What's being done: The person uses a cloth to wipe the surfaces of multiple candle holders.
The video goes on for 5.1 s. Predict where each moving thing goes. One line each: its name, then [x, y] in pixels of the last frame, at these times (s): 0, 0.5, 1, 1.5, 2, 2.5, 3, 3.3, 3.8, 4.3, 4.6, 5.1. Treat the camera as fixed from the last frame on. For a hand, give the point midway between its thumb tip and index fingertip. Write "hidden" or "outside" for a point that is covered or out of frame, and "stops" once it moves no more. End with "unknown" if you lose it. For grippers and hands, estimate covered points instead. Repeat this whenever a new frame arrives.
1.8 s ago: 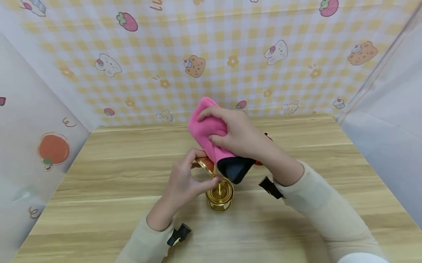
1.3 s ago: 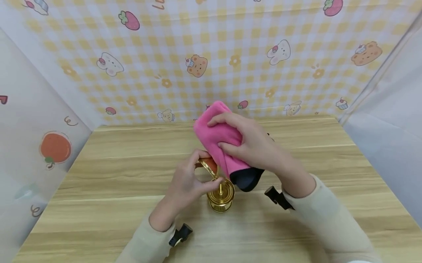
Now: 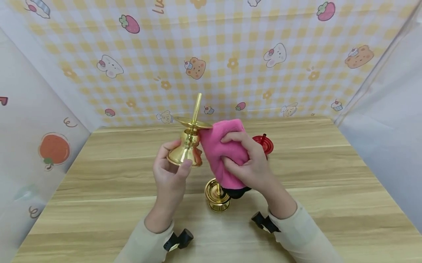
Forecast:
pink cloth with black trim: [226, 156] [225, 158] [230, 162] [243, 167] [244, 162] [238, 159] [235, 157] [241, 154] [257, 144] [275, 137] [285, 133] [292, 131]
gold candle holder: [191, 138] [195, 138] [203, 143] [211, 143] [203, 146] [197, 142] [195, 143] [189, 143] [184, 145] [182, 146] stops
left hand: [184, 151] [189, 151] [190, 158] [197, 156] [201, 156] [197, 151] [196, 152] [190, 153] [186, 155] [181, 154] stops
right hand: [221, 151] [220, 149] [222, 150] [231, 153] [238, 147] [235, 141] [231, 138] [237, 134] [254, 124] [274, 116] [286, 112] [294, 111]

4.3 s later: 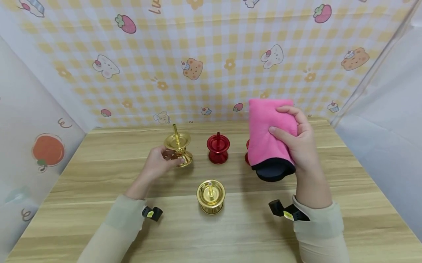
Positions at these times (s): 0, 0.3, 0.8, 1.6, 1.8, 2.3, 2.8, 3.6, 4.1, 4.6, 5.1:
pink cloth with black trim: [272, 138] [282, 134] [289, 132] [297, 131] [298, 131] [295, 132] [282, 136] [277, 137] [276, 137] [270, 138] [251, 146]
left hand: [178, 156] [177, 156] [176, 156] [155, 148] [163, 149] [192, 150] [208, 152] [217, 154] [217, 158] [217, 155] [214, 151]
right hand: [271, 117] [283, 113] [291, 113] [300, 112] [302, 112] [295, 113] [279, 118] [275, 119] [273, 119] [265, 121] [246, 128]

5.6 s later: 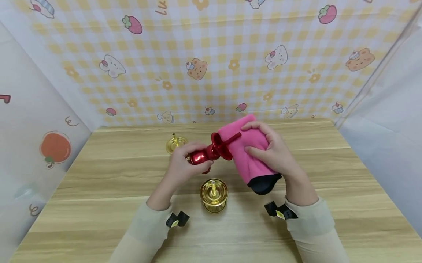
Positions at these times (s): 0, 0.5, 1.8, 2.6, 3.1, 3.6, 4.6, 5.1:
pink cloth with black trim: [249, 153] [250, 157] [243, 156] [251, 166] [246, 163] [245, 162] [252, 150] [240, 155]
red candle holder: [211, 152] [210, 155] [204, 152] [205, 153] [201, 154] [204, 157] [215, 168] [208, 158]
left hand: [208, 156] [207, 159] [203, 155] [201, 157] [197, 158] [200, 165] [209, 172] [202, 164]
right hand: [243, 140] [243, 144] [239, 134] [240, 156] [239, 163] [241, 161] [248, 130] [236, 143]

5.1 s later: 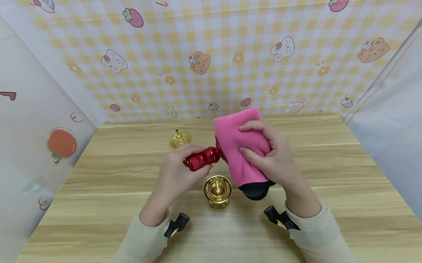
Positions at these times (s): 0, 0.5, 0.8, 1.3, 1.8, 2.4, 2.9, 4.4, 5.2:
pink cloth with black trim: [244, 151] [249, 151] [255, 149] [253, 150] [255, 149] [249, 151] [254, 160] [252, 174] [249, 162]
red candle holder: [210, 155] [203, 146] [205, 148] [218, 170] [215, 161] [207, 152] [211, 156] [206, 152] [213, 160]
left hand: [205, 160] [199, 152] [202, 155] [214, 175] [211, 167] [206, 158] [210, 160] [202, 156] [207, 164]
right hand: [240, 140] [246, 147] [251, 145] [252, 146] [254, 135] [250, 127] [245, 141] [242, 161] [241, 147]

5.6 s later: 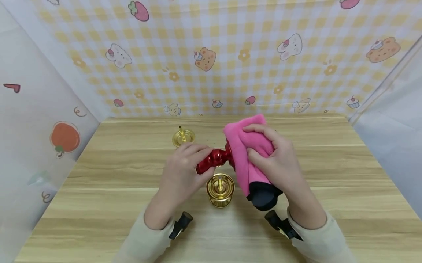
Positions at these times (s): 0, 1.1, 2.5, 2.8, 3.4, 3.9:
pink cloth with black trim: [252, 159] [247, 151] [239, 158] [243, 162] [240, 165] [236, 163]
red candle holder: [218, 157] [208, 146] [202, 143] [212, 149] [204, 143] [201, 136]
left hand: [211, 160] [206, 152] [202, 148] [210, 154] [204, 150] [202, 148]
right hand: [244, 141] [246, 144] [232, 144] [232, 141] [231, 148] [231, 148]

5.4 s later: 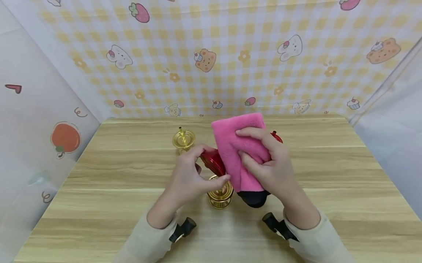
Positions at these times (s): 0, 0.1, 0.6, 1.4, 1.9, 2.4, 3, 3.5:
pink cloth with black trim: [243, 157] [245, 158] [245, 154] [240, 148] [237, 157] [238, 162] [235, 158] [223, 156]
red candle holder: [215, 160] [218, 163] [221, 167] [211, 140] [204, 133] [203, 132] [207, 132] [200, 122]
left hand: [221, 167] [224, 171] [226, 174] [212, 153] [203, 148] [200, 150] [195, 147] [179, 125]
right hand: [238, 145] [238, 145] [239, 138] [237, 150] [236, 150] [234, 148] [234, 140] [231, 135]

